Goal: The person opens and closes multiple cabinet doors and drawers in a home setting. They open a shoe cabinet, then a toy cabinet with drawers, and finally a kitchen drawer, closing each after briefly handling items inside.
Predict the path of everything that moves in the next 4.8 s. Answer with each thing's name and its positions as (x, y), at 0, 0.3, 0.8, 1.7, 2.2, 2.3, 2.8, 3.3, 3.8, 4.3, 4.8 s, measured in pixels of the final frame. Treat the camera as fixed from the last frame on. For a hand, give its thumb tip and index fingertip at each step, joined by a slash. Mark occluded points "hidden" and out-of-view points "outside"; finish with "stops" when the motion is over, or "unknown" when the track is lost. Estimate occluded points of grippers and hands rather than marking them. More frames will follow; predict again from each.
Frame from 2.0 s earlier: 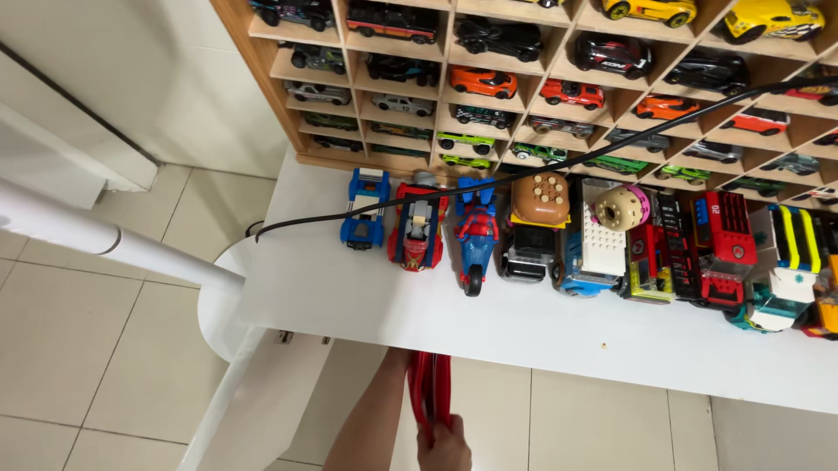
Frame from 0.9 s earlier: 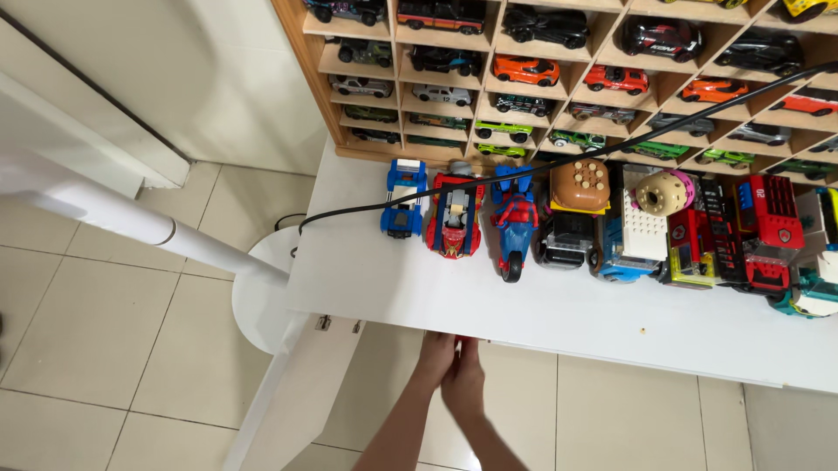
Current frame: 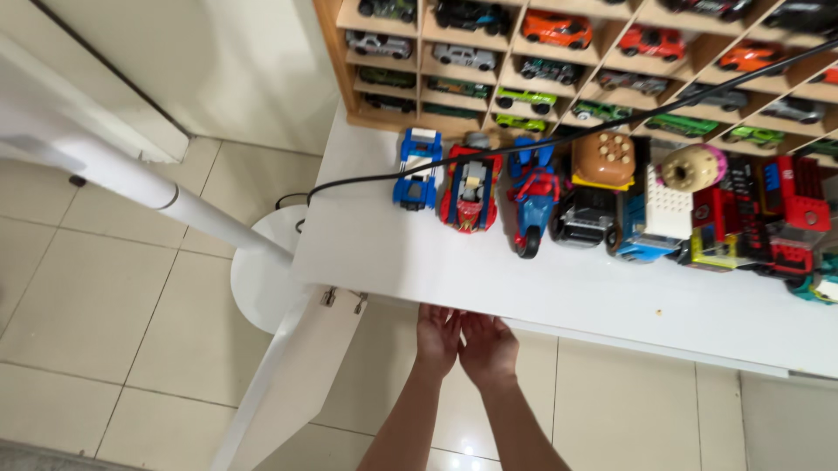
white cabinet door: (295, 375) (295, 375) (295, 375) (341, 359) (385, 325) (390, 319) (419, 310) stops
left hand: (430, 303)/(442, 294) (430, 301)/(439, 288) (423, 333)/(412, 317) (335, 395)/(322, 386) (425, 352)/(393, 322) (447, 361)/(435, 319) (452, 361)/(467, 315) (485, 380)/(482, 323) (579, 390)/(591, 347) (584, 390)/(587, 341) (582, 388)/(579, 336)
right hand: (498, 316)/(474, 301) (496, 308)/(472, 296) (467, 333)/(439, 322) (331, 429)/(334, 393) (466, 391)/(460, 364) (478, 375)/(470, 354) (497, 350)/(494, 314) (529, 398)/(530, 356) (654, 405)/(649, 355) (657, 396)/(662, 355) (655, 399)/(654, 349)

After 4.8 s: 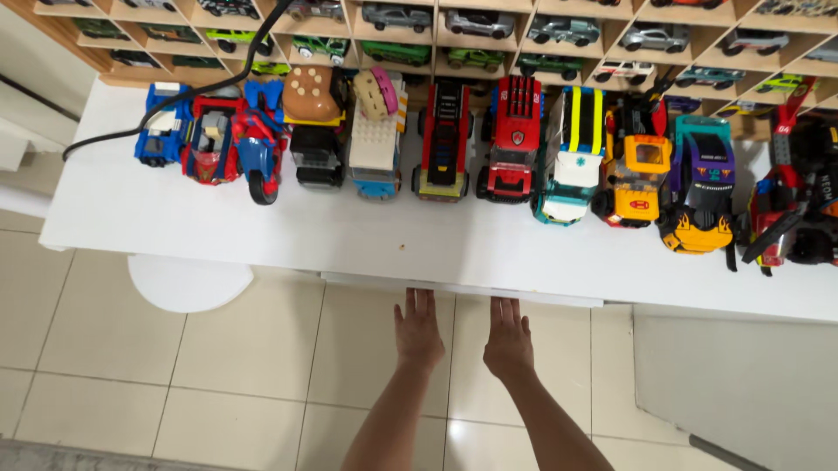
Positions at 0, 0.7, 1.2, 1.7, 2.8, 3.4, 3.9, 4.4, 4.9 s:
white drawer: (461, 292) (453, 336) (451, 357) stops
beige burlap tote bag: hidden (417, 335) (417, 335) (417, 335) (434, 389) (442, 394) (433, 354) (428, 348) (422, 338)
left hand: (428, 337)/(424, 287) (425, 435)/(418, 365) outside/(415, 405) (421, 465)/(416, 408) (392, 395)/(370, 351) (392, 412)/(391, 381) (384, 337)/(379, 337) (379, 332)/(374, 331) (363, 320)/(358, 300)
right hand: (497, 342)/(497, 294) (495, 434)/(494, 373) outside/(492, 412) (487, 429)/(495, 408) (501, 397)/(500, 385) (521, 410)/(508, 387) (503, 347)/(520, 344) (488, 325)/(497, 328) (479, 308)/(482, 314)

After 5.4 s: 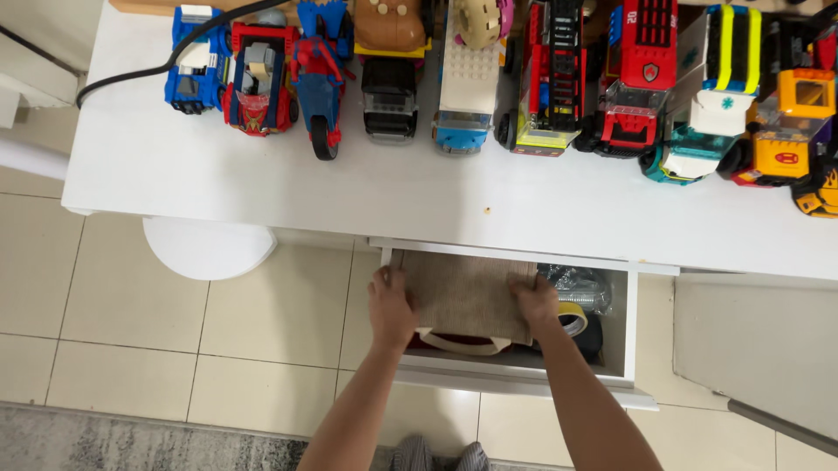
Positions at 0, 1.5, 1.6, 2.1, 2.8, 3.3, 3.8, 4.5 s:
white drawer: (504, 332) (504, 332) (504, 332) (504, 332) (504, 332) (506, 328) (510, 291) (507, 270)
beige burlap tote bag: (465, 298) (466, 296) (468, 297) (476, 296) (495, 297) (495, 297) (495, 297) hidden
yellow tape roll: (568, 318) (562, 310) (563, 311) (562, 332) (622, 332) (622, 332) (622, 332) hidden
left hand: (408, 299)/(403, 277) (471, 348)/(460, 323) (471, 347)/(460, 322) (479, 353)/(472, 322) (506, 392)/(488, 344) (466, 384)/(449, 347) (454, 308)/(412, 292) (431, 267)/(424, 263)
right hand: (512, 286)/(528, 285) (551, 339)/(544, 319) (555, 332)/(550, 317) (565, 333)/(569, 324) (537, 357)/(562, 335) (532, 391)/(537, 365) (571, 328)/(622, 325) (569, 289)/(580, 286)

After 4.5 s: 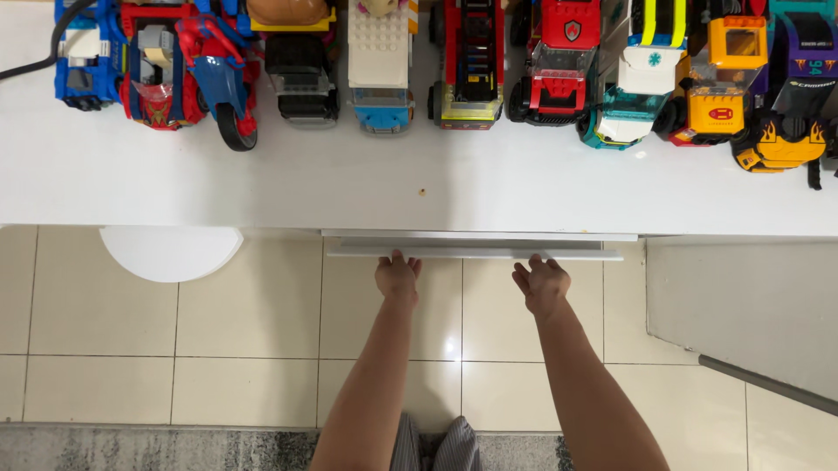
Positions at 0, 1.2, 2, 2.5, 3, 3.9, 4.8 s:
white cabinet door: hidden (725, 233) (748, 244) (791, 270) (783, 299) (775, 313) (799, 317)
left hand: (396, 252)/(390, 248) (412, 281)/(417, 289) (512, 368)/(513, 366) (615, 340)/(603, 323) (672, 351)/(677, 352) (764, 395)/(751, 390) (751, 395)/(730, 381)
right hand: (534, 263)/(546, 259) (548, 281)/(568, 269) (677, 281)/(698, 232) (698, 336)/(710, 321) (729, 374)/(736, 375) outside (825, 456)/outside

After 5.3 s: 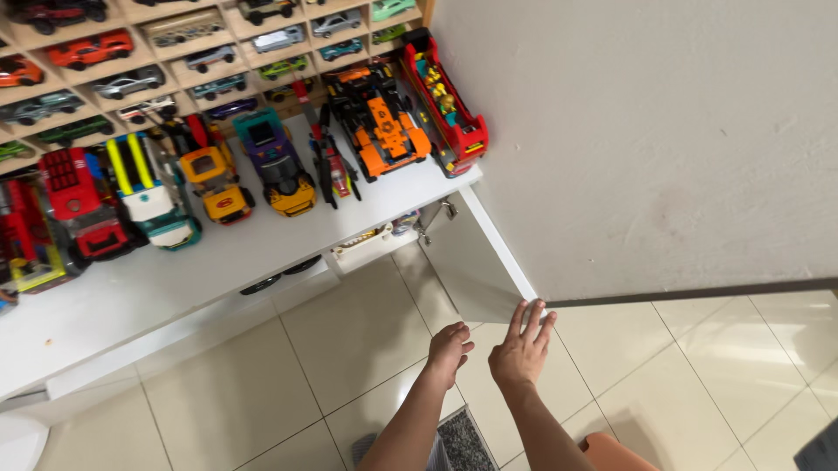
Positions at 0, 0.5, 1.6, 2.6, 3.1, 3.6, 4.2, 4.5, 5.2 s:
left hand: (466, 332)/(463, 325) (398, 319)/(396, 313) (364, 250)/(358, 237) (375, 253)/(367, 238) (376, 247)/(364, 230) (373, 249)/(362, 231) (377, 265)/(360, 241) (385, 311)/(371, 273) (499, 327)/(480, 294)
right hand: (503, 349)/(527, 301) (445, 329)/(459, 280) (361, 226)/(356, 216) (390, 222)/(389, 214) (375, 220)/(373, 213) (360, 230)/(359, 222) (379, 251)/(371, 232) (409, 291)/(393, 256) (505, 315)/(505, 277)

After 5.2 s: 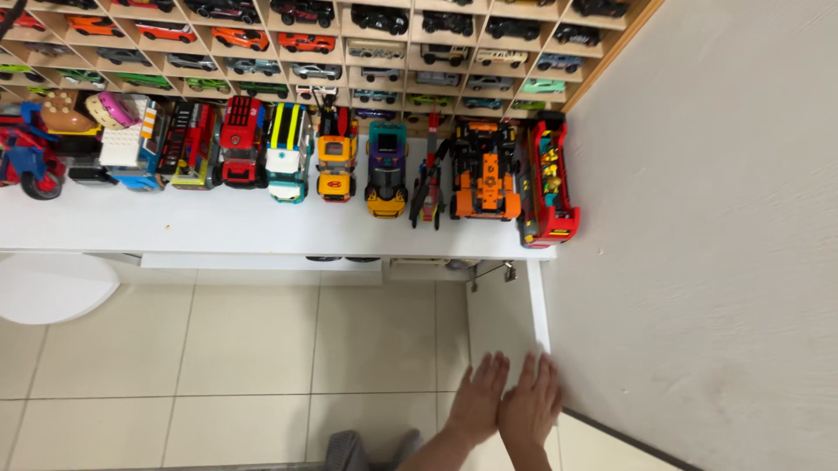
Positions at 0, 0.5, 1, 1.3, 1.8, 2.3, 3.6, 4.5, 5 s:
white cabinet door: (511, 327) (509, 330) (493, 329) (482, 311) (477, 287) (468, 274) (451, 280) stops
left hand: (504, 398)/(501, 358) (561, 416)/(551, 376) (512, 416)/(512, 394) (428, 354)/(432, 331) (405, 314)/(415, 284) (405, 311)/(417, 273) (394, 325)/(404, 280) (455, 411)/(457, 338) (461, 442)/(483, 363)
right hand: (516, 390)/(532, 355) (519, 384)/(539, 369) (488, 368)/(517, 350) (429, 339)/(437, 326) (435, 335)/(433, 293) (427, 317)/(427, 273) (426, 333)/(433, 285) (490, 406)/(546, 356) (508, 445)/(570, 391)

